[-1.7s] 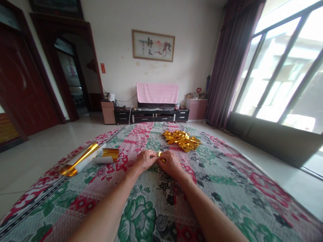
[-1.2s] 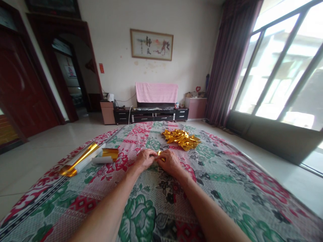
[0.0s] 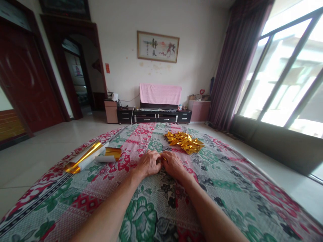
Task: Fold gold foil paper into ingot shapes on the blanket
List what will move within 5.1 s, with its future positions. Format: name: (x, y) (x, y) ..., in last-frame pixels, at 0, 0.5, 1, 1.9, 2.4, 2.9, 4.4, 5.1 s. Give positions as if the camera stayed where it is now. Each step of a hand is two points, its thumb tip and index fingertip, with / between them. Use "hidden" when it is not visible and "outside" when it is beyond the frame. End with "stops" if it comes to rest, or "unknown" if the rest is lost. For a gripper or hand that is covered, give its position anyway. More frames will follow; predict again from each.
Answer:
left hand: (159, 162)/(161, 161) (154, 159)/(158, 150) (153, 159)/(159, 150) (153, 159)/(159, 162) (154, 158)/(160, 160) (156, 156)/(160, 156) (156, 160)/(159, 160) (156, 160)/(159, 160)
right hand: (164, 159)/(160, 159) (164, 158)/(162, 157) (165, 159)/(163, 153) (163, 159)/(159, 160) (164, 159)/(159, 160) (164, 159)/(159, 160) (163, 162)/(159, 162) (160, 165)/(158, 168)

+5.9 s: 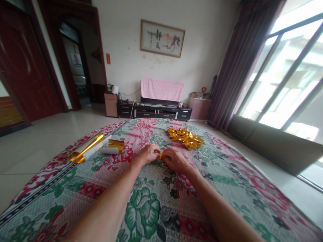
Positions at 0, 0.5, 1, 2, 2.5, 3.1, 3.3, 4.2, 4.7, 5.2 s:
right hand: (165, 159)/(162, 160) (165, 157)/(163, 157) (167, 157)/(160, 155) (172, 155)/(165, 153) (169, 153)/(166, 155) (170, 153)/(166, 154) (167, 154)/(165, 154) (164, 156)/(163, 159) (165, 154)/(163, 157) (164, 154)/(162, 153)

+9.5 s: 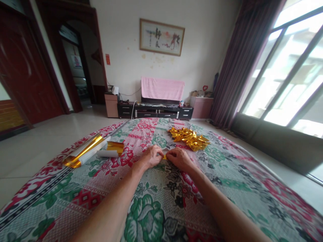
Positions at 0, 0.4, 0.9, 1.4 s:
right hand: (170, 156)/(166, 158) (170, 157)/(167, 159) (173, 153)/(170, 148) (172, 154)/(170, 149)

